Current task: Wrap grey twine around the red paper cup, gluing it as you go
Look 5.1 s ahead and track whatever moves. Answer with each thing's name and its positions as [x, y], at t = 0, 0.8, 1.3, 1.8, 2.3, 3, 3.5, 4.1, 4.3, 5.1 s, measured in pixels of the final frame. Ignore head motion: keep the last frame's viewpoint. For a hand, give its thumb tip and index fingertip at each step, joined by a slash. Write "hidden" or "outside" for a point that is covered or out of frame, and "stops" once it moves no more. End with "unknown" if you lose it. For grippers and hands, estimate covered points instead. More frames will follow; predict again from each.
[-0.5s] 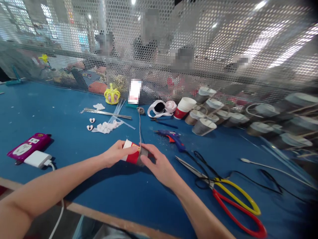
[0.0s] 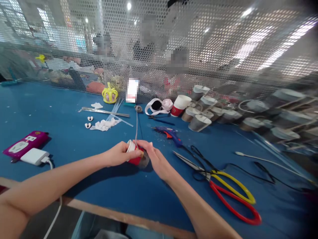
red paper cup: [137, 155] [135, 151] [131, 145] stops
blue hot glue gun: [170, 134] [169, 133] [165, 137] [161, 147] [159, 150] [159, 150] [159, 149] [159, 151] [158, 152] [160, 148]
left hand: [143, 153]/[134, 160] [138, 146]/[136, 154] [134, 140]/[130, 148] [132, 138]/[131, 147] [132, 138]/[132, 146] [133, 138]/[135, 144] stops
right hand: [148, 141]/[133, 142] [167, 128]/[165, 124] [158, 144]/[158, 145] [153, 152]/[163, 164] [154, 154]/[164, 165] [156, 155]/[164, 164] [156, 152]/[159, 160] [155, 154]/[160, 162] [154, 155]/[161, 164] [156, 153]/[162, 164]

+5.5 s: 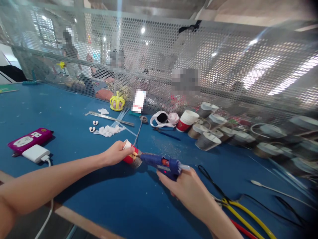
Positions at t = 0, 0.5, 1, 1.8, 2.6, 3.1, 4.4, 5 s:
blue hot glue gun: [164, 164] [167, 161] [167, 161] [167, 162] [163, 167] [162, 167] [173, 143] [176, 152]
left hand: [136, 150]/[128, 157] [135, 151]/[128, 159] [136, 151]/[128, 159] [136, 151]/[128, 160] [135, 151]/[133, 160] [135, 150]/[132, 159] [136, 154]/[132, 162] [136, 156]/[129, 166]
right hand: [159, 168]/[168, 182] [159, 167]/[173, 183] [159, 167]/[172, 183] [160, 168]/[173, 182] [159, 173]/[170, 186] [158, 173]/[169, 186] [170, 144]/[173, 152] [145, 138]/[141, 147]

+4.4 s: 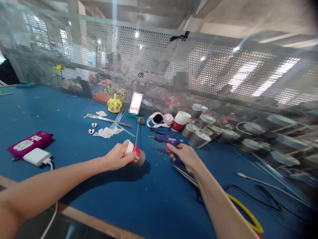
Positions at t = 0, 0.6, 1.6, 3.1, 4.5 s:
red paper cup: [135, 154] [136, 155] [135, 159] [136, 159] [130, 146]
blue hot glue gun: [169, 142] [171, 149] stops
grey twine: [137, 133] [137, 133] [148, 135] [141, 136] [136, 131]
left hand: [135, 153]/[132, 161] [136, 155]/[129, 165] [137, 150]/[134, 158] [137, 156]/[132, 164] [132, 139]/[135, 143]
right hand: [166, 143]/[169, 150] [143, 138]/[139, 147] [149, 137]/[149, 142] [141, 145]/[142, 150] [136, 148]/[138, 149]

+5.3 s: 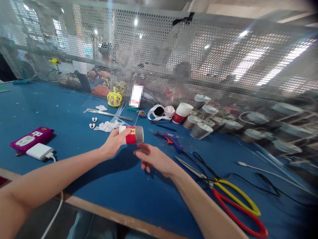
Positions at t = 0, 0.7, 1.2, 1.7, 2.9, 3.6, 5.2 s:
red paper cup: [132, 135] [140, 145] [138, 149] [138, 155] [134, 147] stops
blue hot glue gun: [170, 139] [170, 139] [170, 139] [170, 139] [170, 146] [162, 154] [160, 159]
grey twine: [137, 121] [142, 127] [137, 126] stops
left hand: [132, 128]/[135, 131] [142, 147]/[143, 149] [143, 145]/[141, 151] [143, 148]/[138, 156] [137, 140]/[132, 148] stops
right hand: [137, 149]/[135, 149] [149, 144]/[151, 150] [156, 140]/[144, 140] [153, 138]/[146, 138] [161, 154]/[164, 159] [156, 161]/[168, 173] [156, 162]/[162, 170]

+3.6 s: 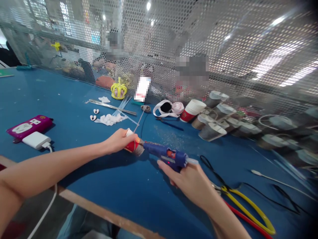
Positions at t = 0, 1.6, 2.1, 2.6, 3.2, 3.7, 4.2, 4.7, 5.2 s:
blue hot glue gun: [167, 155] [164, 160] [163, 162] [166, 155] [168, 156] [168, 156] [163, 162] [160, 167] [169, 157]
right hand: [158, 161]/[171, 176] [159, 163]/[165, 173] [158, 165]/[162, 173] [163, 156]/[163, 167] [163, 159]/[159, 166] [163, 159]/[164, 169] [159, 164]/[164, 174] [161, 166]/[163, 177] [165, 162]/[163, 168]

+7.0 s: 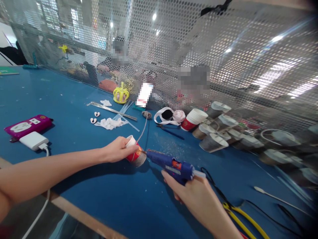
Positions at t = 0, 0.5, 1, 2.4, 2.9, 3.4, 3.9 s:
red paper cup: [136, 151] [135, 150] [135, 150] [136, 153] [136, 154] [139, 159] [138, 159]
blue hot glue gun: [172, 166] [165, 175] [165, 173] [188, 141] [178, 146] [185, 151] [185, 151]
grey twine: [144, 129] [144, 129] [144, 129] [144, 129] [144, 129] [147, 130] [161, 135]
left hand: [139, 147]/[135, 156] [139, 145]/[137, 155] [138, 144]/[135, 153] [138, 146]/[132, 155] [139, 149]/[129, 157] [141, 156]/[129, 163] [143, 150]/[137, 156]
right hand: [165, 169]/[166, 185] [161, 175]/[163, 185] [161, 176]/[165, 185] [180, 146]/[182, 149] [182, 144]/[181, 146] [139, 141]/[135, 141] [157, 138]/[156, 139]

